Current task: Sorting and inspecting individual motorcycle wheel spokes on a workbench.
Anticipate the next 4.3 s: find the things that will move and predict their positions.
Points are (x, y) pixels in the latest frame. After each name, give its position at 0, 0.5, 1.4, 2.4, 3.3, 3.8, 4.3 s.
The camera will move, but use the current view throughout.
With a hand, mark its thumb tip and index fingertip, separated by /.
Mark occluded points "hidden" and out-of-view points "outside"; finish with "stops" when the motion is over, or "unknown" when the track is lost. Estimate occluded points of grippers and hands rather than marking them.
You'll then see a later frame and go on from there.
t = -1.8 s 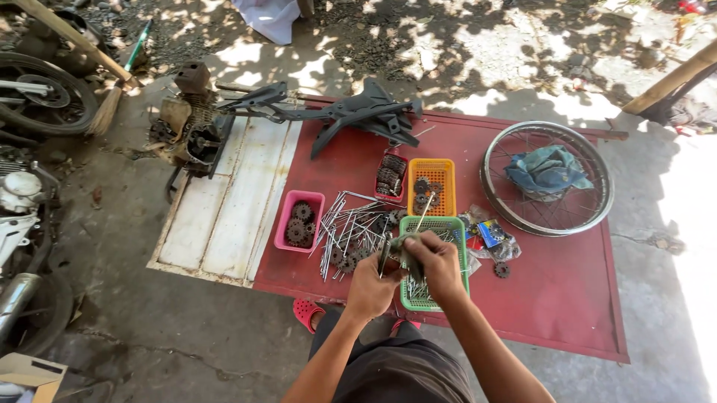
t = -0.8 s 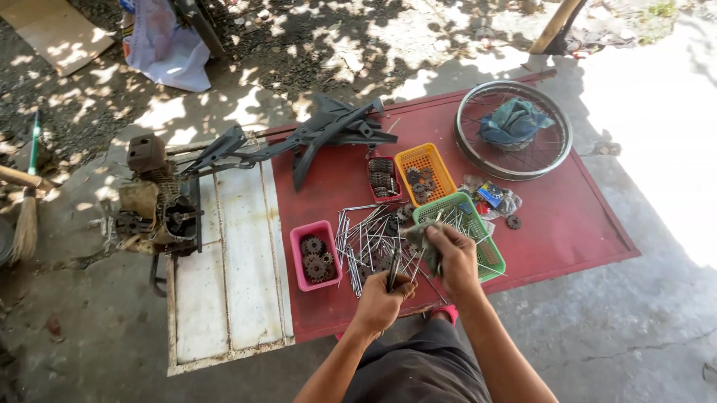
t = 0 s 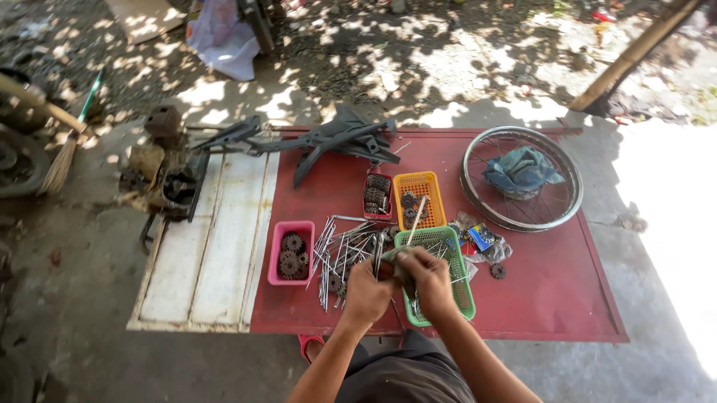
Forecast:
gray-green rag: (398, 262) (401, 244) (363, 272) (445, 272) (393, 245) (383, 263) (412, 273)
bunch of metal spokes: (376, 257) (375, 298) (343, 269) (428, 292) (327, 268) (361, 263) (400, 279)
single metal spoke: (413, 227) (401, 282) (378, 243) (446, 282) (364, 231) (409, 235) (418, 231)
left hand: (403, 280)/(407, 268) (397, 310)/(400, 308) (361, 293)/(369, 280) (437, 291)/(448, 306) (341, 267)/(352, 271) (381, 273)/(384, 278) (419, 286)/(423, 292)
right hand: (402, 256)/(396, 263) (410, 234)/(400, 234) (364, 270)/(360, 268) (450, 268)/(443, 263) (413, 243)/(399, 239) (385, 261)/(378, 257) (412, 270)/(406, 278)

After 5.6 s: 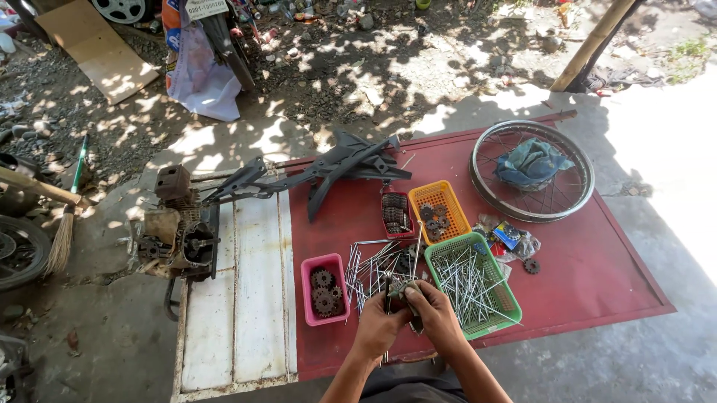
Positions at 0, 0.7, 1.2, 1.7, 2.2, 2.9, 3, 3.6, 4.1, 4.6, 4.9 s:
gray-green rag: (408, 300) (485, 278) (472, 262) (422, 263) (415, 262) (518, 257) (529, 254) (484, 265) (426, 268) (450, 245) (467, 251)
bunch of metal spokes: (387, 298) (461, 291) (450, 293) (402, 271) (392, 271) (495, 299) (503, 308) (458, 298) (403, 266) (413, 272) (441, 270)
single metal spoke: (416, 261) (482, 231) (477, 237) (440, 235) (430, 230) (517, 256) (529, 269) (491, 241) (448, 232) (459, 235) (482, 221)
left hand: (415, 309)/(415, 304) (488, 295)/(488, 285) (472, 295)/(475, 296) (432, 284)/(432, 273) (414, 284)/(420, 276) (515, 304)/(519, 309) (522, 313)/(528, 313) (482, 303)/(481, 304) (435, 281)/(436, 274) (438, 285)/(436, 287) (470, 277)/(470, 274)
right hand: (410, 291)/(400, 299) (483, 269)/(476, 279) (478, 251)/(472, 260) (431, 258)/(422, 266) (419, 253)/(411, 258) (523, 246)/(509, 258) (537, 237)/(526, 245) (489, 254)/(480, 263) (428, 268)/(420, 272) (461, 236)/(451, 243) (478, 240)/(469, 250)

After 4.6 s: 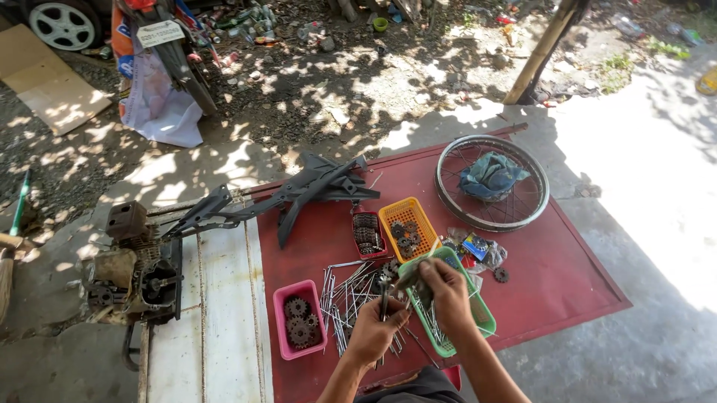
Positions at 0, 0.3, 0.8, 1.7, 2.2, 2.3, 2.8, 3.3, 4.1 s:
gray-green rag: (416, 276) (432, 281) (448, 297) (438, 262) (428, 264) (428, 261) (485, 289) (476, 305) (480, 263)
bunch of metal spokes: (383, 306) (410, 302) (433, 308) (405, 307) (391, 313) (392, 305) (441, 300) (454, 307) (463, 300)
single metal spoke: (423, 265) (444, 250) (448, 256) (425, 274) (420, 289) (421, 288) (480, 260) hidden hidden
left hand: (408, 316)/(406, 319) (438, 306)/(437, 303) (465, 308)/(461, 298) (424, 321)/(428, 319) (407, 324)/(412, 327) (409, 321)/(415, 321) (453, 295)/(460, 304) (464, 302)/(471, 305) (474, 303)/(480, 308)
right hand: (425, 267)/(416, 274) (441, 269)/(434, 279) (455, 289)/(451, 297) (446, 251)/(438, 256) (436, 253)/(430, 255) (437, 253)/(425, 260) (480, 289)/(478, 291) (481, 292)/(476, 295) (490, 252)/(483, 252)

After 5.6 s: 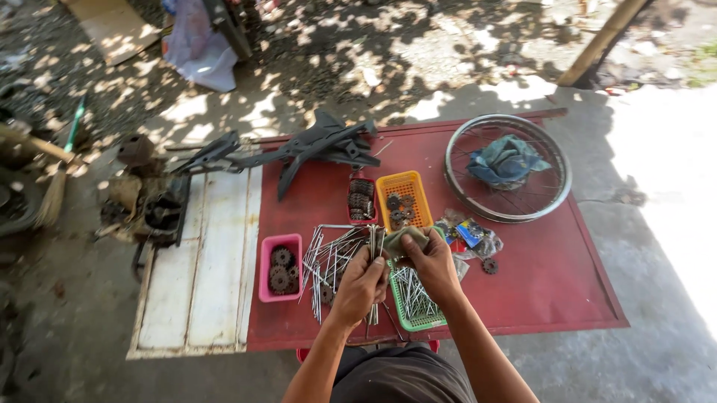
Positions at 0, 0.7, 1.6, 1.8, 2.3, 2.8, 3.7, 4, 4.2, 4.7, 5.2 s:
gray-green rag: (402, 242) (344, 236) (367, 224) (381, 223) (385, 252) (348, 224) (348, 203) (387, 192) (377, 219) (363, 227) (344, 250)
bunch of metal spokes: (372, 249) (328, 245) (334, 258) (353, 262) (365, 272) (317, 260) (322, 246) (355, 249) (353, 245) (342, 244) (320, 251)
single metal spoke: (383, 252) (346, 240) (368, 244) (386, 239) (406, 225) (361, 230) (350, 229) (388, 218) (390, 195) (378, 197) (367, 221)
left hand: (381, 258)/(390, 260) (344, 241)/(354, 253) (347, 265)/(351, 272) (369, 269)/(372, 273) (386, 279)/(390, 278) (340, 270)/(340, 270) (335, 260)/(341, 265) (376, 262)/(379, 264) (381, 255)/(377, 256) (365, 252)/(369, 252) (345, 267)/(348, 263)
right hand: (404, 234)/(408, 237) (357, 249)/(353, 230) (386, 228)/(378, 222) (401, 220)/(390, 209) (392, 249)/(387, 256) (363, 221)/(357, 218) (367, 195)/(357, 196) (407, 185)/(396, 182) (388, 213)/(374, 215) (365, 225)/(356, 229) (339, 250)/(333, 252)

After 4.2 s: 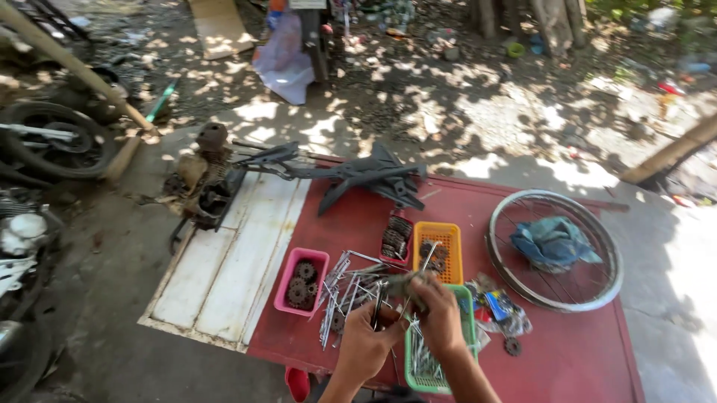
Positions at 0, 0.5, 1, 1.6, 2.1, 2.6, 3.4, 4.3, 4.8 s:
gray-green rag: (406, 287) (390, 291) (366, 311) (413, 290) (413, 291) (385, 304) (399, 288) (393, 297) (428, 307)
bunch of metal spokes: (376, 309) (365, 304) (341, 306) (373, 318) (383, 323) (363, 301) (359, 301) (368, 318) (372, 335)
single metal spoke: (425, 265) (411, 264) (396, 287) (426, 295) (428, 279) (402, 274) (414, 284) (410, 275) (415, 326)
left hand: (404, 326)/(400, 326) (388, 318)/(392, 319) (364, 330)/(368, 325) (393, 341)/(392, 342) (404, 338)/(404, 338) (390, 322)/(391, 310) (380, 328)/(375, 322) (397, 336)/(390, 331) (380, 351)/(386, 358)
right hand: (418, 283)/(403, 281) (393, 290)/(383, 292) (361, 310)/(355, 310) (428, 294)/(417, 296) (423, 286)/(414, 290) (381, 306)/(373, 299) (411, 286)/(399, 288) (399, 294)/(392, 300) (437, 310)/(429, 305)

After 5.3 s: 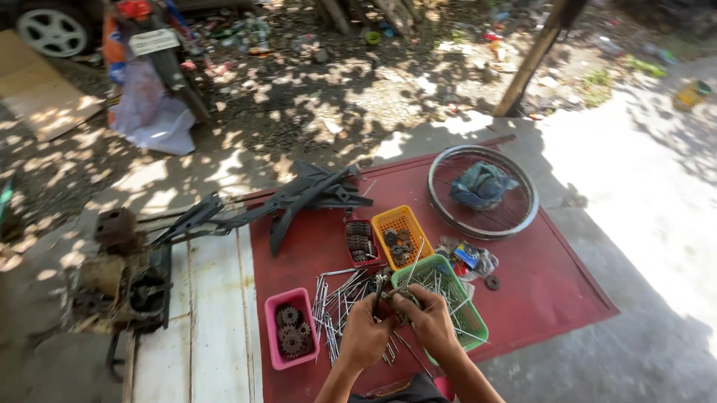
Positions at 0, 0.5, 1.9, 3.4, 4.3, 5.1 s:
gray-green rag: (397, 300) (427, 279) (470, 308) (377, 304) (447, 272) (407, 297)
bunch of metal spokes: (376, 300) (409, 335) (431, 311) (358, 317) (433, 352) (381, 329)
single metal spoke: (412, 268) (434, 295) hidden hidden hidden hidden
single metal spoke: hidden hidden hidden (387, 287) (453, 310) (413, 294)
left hand: (400, 318)/(403, 306) (436, 344)/(436, 343) (443, 311)/(446, 328) (381, 324)/(384, 317) (457, 352)/(448, 354) (413, 344)/(399, 344)
right hand: (397, 300)/(390, 302) (437, 269)/(432, 280) (466, 307)/(468, 306) (381, 300)/(373, 297) (457, 255)/(448, 260) (413, 291)/(403, 299)

